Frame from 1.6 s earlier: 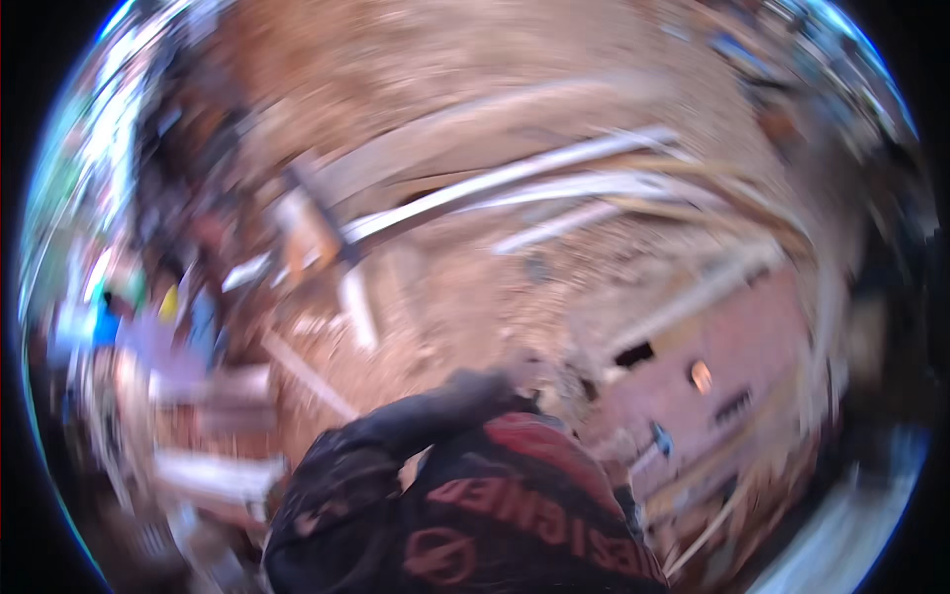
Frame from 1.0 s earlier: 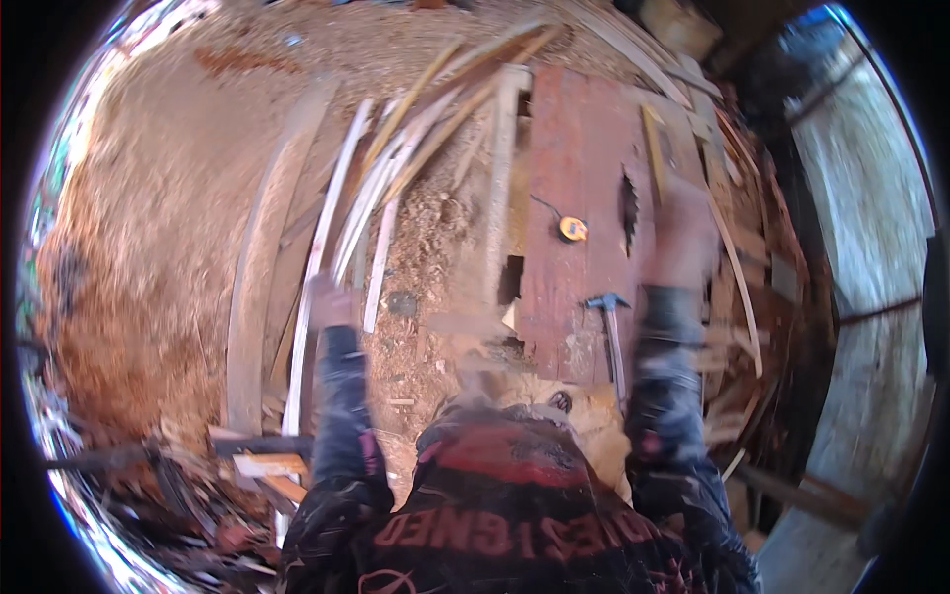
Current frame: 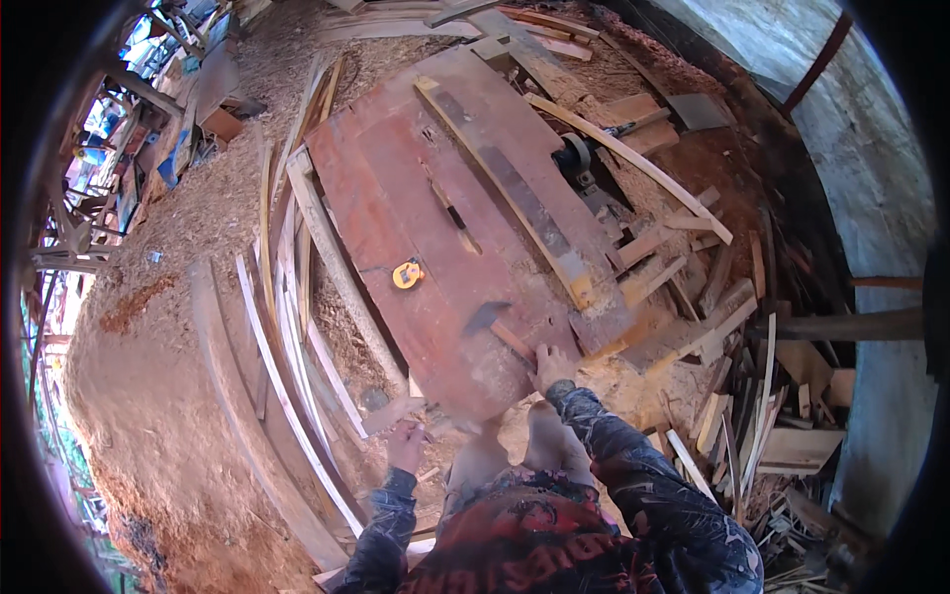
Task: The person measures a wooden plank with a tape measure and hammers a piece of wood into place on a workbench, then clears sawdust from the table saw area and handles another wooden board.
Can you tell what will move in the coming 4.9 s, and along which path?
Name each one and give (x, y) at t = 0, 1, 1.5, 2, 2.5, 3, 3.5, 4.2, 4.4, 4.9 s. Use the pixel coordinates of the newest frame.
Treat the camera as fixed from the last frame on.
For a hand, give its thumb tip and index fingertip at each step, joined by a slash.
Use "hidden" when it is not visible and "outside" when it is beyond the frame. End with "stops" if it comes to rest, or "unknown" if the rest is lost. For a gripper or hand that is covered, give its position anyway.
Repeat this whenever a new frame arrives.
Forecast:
claw hammer with wooden handle: (514, 342) (601, 273) (628, 267) (642, 275) (641, 267) (636, 253) (603, 203) (546, 131) (529, 125) (527, 132)
long dark wooden plank with yellow ends: (508, 184) (508, 184) (504, 180) (493, 229) (513, 225) (505, 241) (508, 228) (507, 234) (507, 237) (502, 144)
left hand: (419, 425)/(422, 431) (445, 274)/(443, 276) (506, 182)/(495, 199) (518, 299)/(483, 308) (505, 201)/(494, 195) (493, 131)/(486, 132) (492, 136)/(487, 137) (491, 141)/(488, 144) stops
right hand: (532, 370)/(542, 350) (607, 311)/(608, 295) (626, 301)/(628, 298) (640, 306)/(644, 309) (640, 297)/(641, 297) (637, 285)/(639, 287) (605, 234)/(610, 234) (558, 155)/(568, 155) (547, 150)/(557, 148) (548, 151)/(557, 148)

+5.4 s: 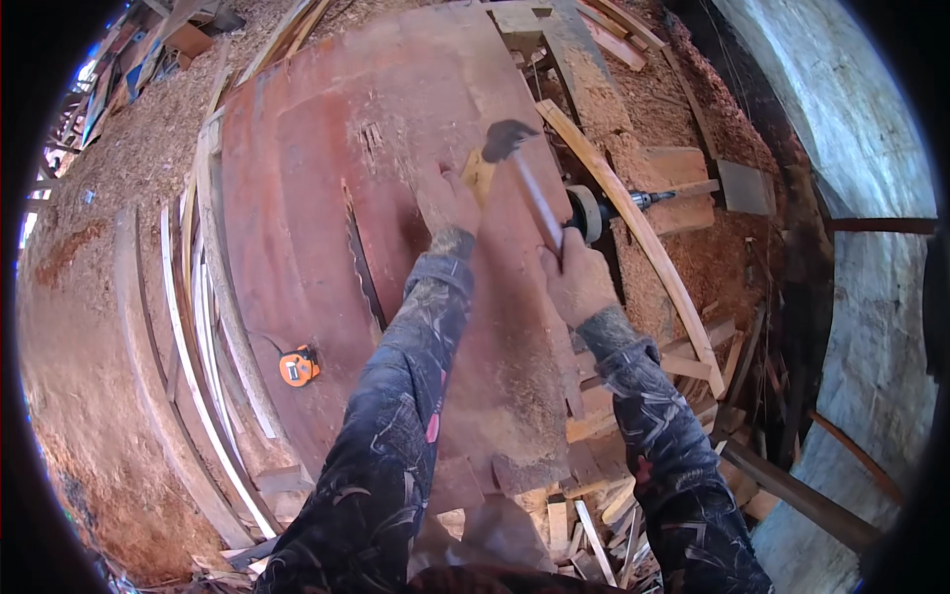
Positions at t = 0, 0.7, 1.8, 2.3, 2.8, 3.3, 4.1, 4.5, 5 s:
claw hammer with wooden handle: (539, 200) (560, 480) (486, 501) (415, 423) (422, 453) stops
orange and yellow tape measure: (298, 365) (298, 365) (298, 365) (298, 365) (337, 424) (351, 493) (256, 238) (272, 225) (279, 226)
long dark wooden plank with yellow ends: (477, 186) (427, 370) (485, 336) (485, 336) (485, 336) (485, 336) (461, 273) (457, 248) (456, 257)
left hand: (448, 172)/(447, 171) (420, 450)/(375, 423) (402, 408)/(371, 377) (332, 403)/(324, 375) (336, 446)/(339, 410) (358, 503)/(359, 480) (264, 232)/(259, 226) (282, 220)/(279, 216) (288, 220)/(287, 213)
right hand: (544, 252)/(567, 254) (546, 510)/(549, 509) (494, 537)/(501, 524) (428, 474)/(441, 456) (401, 512)/(410, 492) (402, 498)/(408, 491) (488, 388)/(520, 370) (484, 371)/(516, 353) (483, 384)/(518, 355)

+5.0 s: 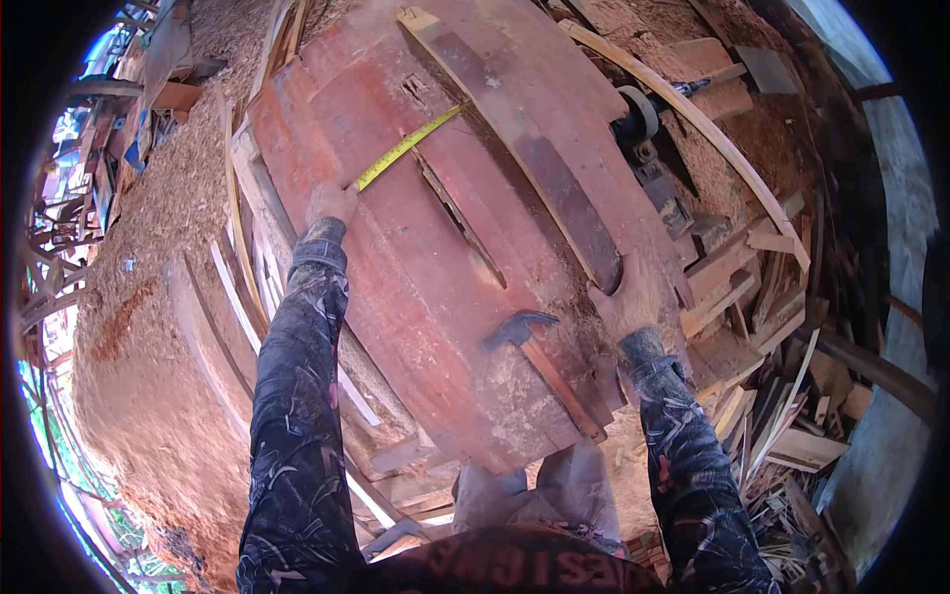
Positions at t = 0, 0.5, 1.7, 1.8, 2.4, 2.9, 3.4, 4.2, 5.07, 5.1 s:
orange and yellow tape measure: (346, 195) (349, 199) (350, 196) (350, 197) (350, 199) (352, 197) (371, 240) (412, 327) (406, 299) (408, 299)
long dark wooden plank with yellow ends: (540, 160) (546, 166) (552, 173) (552, 175) (554, 181) (554, 178) (554, 179) (568, 202) stops
right hand: (596, 286)/(623, 249) (598, 288)/(624, 254) (598, 288)/(624, 262) (599, 287)/(624, 259) (595, 290)/(620, 264) (595, 290)/(621, 264) (596, 293)/(620, 265) (612, 349)/(655, 312) (619, 345)/(645, 316) (620, 345)/(646, 316)

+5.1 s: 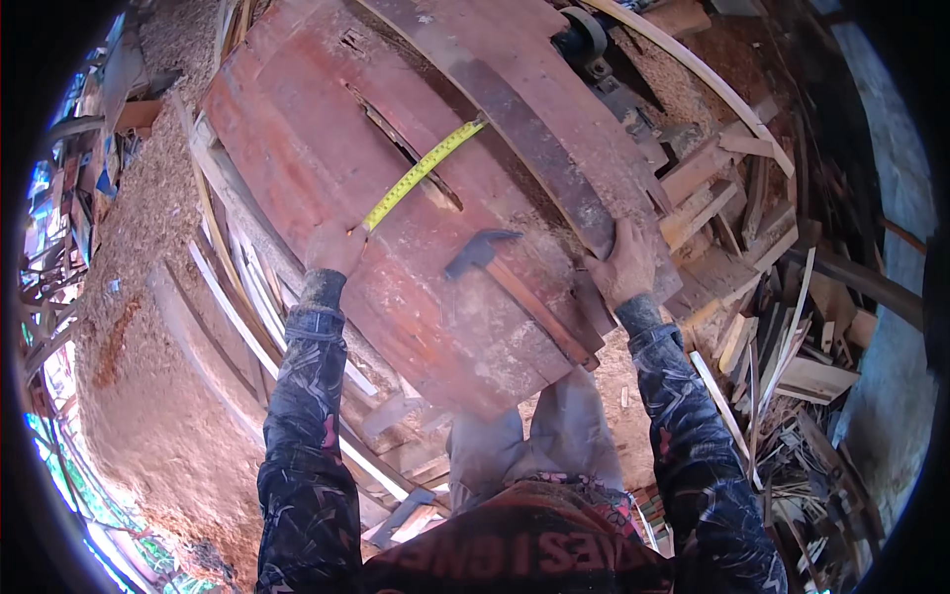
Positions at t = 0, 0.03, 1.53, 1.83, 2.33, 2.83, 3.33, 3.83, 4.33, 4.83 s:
orange and yellow tape measure: (356, 233) (358, 232) (361, 234) (362, 233) (361, 233) (354, 238) (288, 167) (303, 149) stops
left hand: (363, 227)/(357, 227) (364, 227)/(358, 227) (368, 224)/(363, 223) (368, 225)/(363, 225) (367, 225)/(362, 226) (360, 233)/(352, 234) (292, 162)/(287, 162) (309, 144)/(306, 143) stops

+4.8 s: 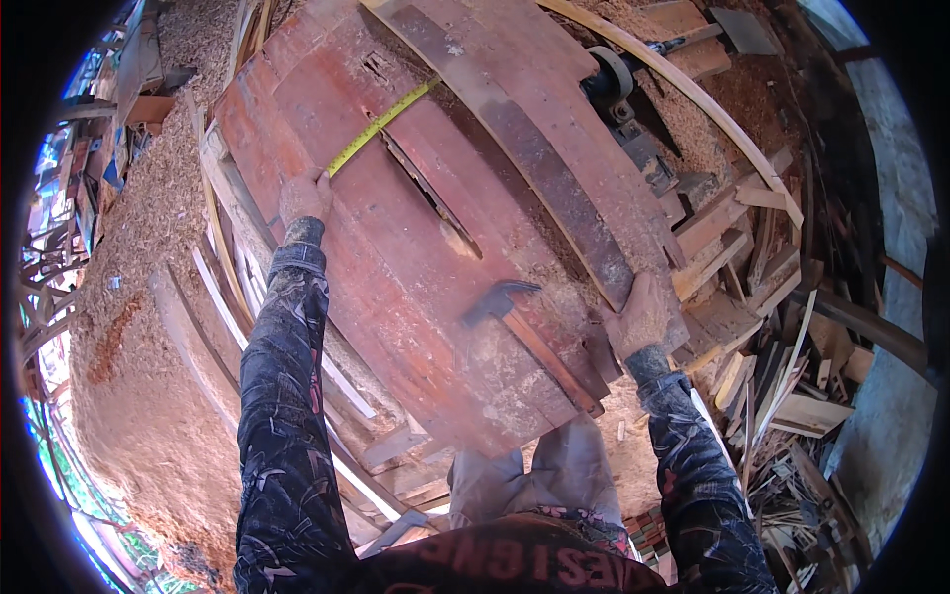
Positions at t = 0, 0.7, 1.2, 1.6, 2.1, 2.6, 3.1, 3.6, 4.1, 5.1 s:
claw hammer with wooden handle: (537, 346) (537, 346) (537, 346) (537, 346) (588, 351) outside outside outside outside (557, 364)
orange and yellow tape measure: (319, 180) (319, 180) (322, 178) (312, 215) (350, 279) (350, 279) (350, 279) (350, 279) (350, 279) (369, 284)
long dark wooden plank with yellow ends: (524, 144) (524, 144) (527, 143) (522, 141) (522, 141) (487, 116) (482, 107) (477, 119) (476, 115) (544, 161)
left hand: (324, 174)/(320, 173) (325, 175)/(321, 174) (327, 173)/(323, 171) (332, 191)/(296, 186) (471, 117)/(421, 95) (494, 104)/(458, 68) (507, 106)/(463, 68) (501, 116)/(460, 74) (498, 110)/(459, 69) (390, 297)/(359, 267)
right hand: (607, 304)/(634, 285) (609, 303)/(634, 285) (609, 303)/(635, 286) (563, 388)/(585, 364) (602, 409)/(609, 395) (557, 36)/(570, 30) outside outside outside (595, 403)/(603, 381)

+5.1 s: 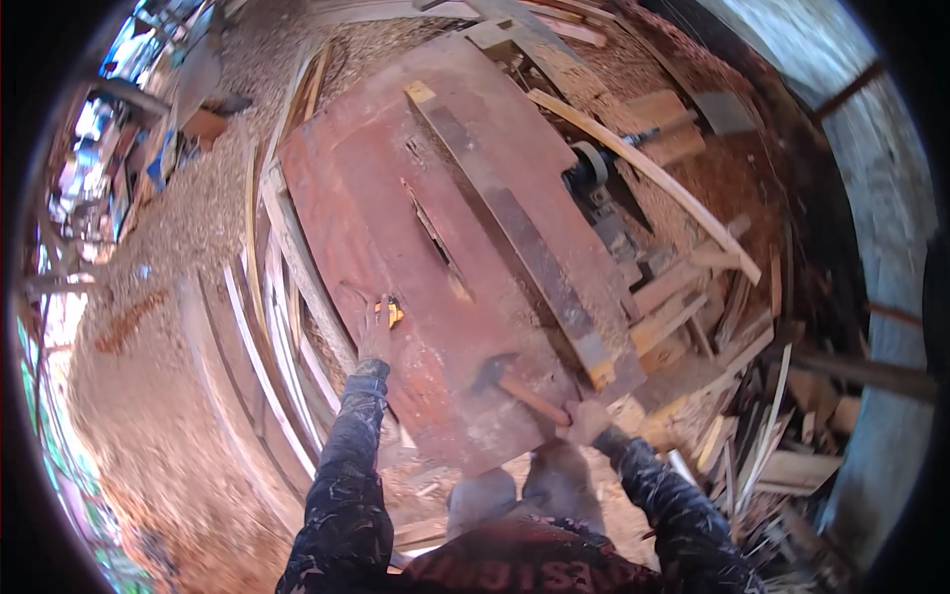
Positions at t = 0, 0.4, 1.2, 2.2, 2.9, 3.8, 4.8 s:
orange and yellow tape measure: (389, 312) (460, 420) (436, 440) (447, 454) (447, 465) (435, 471) (393, 427)
left hand: (402, 327)/(383, 299) (450, 429)/(452, 393) (448, 440)/(442, 424) (441, 452)/(451, 435) (442, 460)/(455, 443) (435, 467)/(446, 453) (406, 413)/(405, 406)
right hand: (561, 431)/(569, 415) (491, 411)/(489, 407) (473, 438)/(475, 431) (465, 445)/(468, 444) (457, 468)/(469, 464) (455, 477)/(459, 475) (537, 422)/(540, 415)

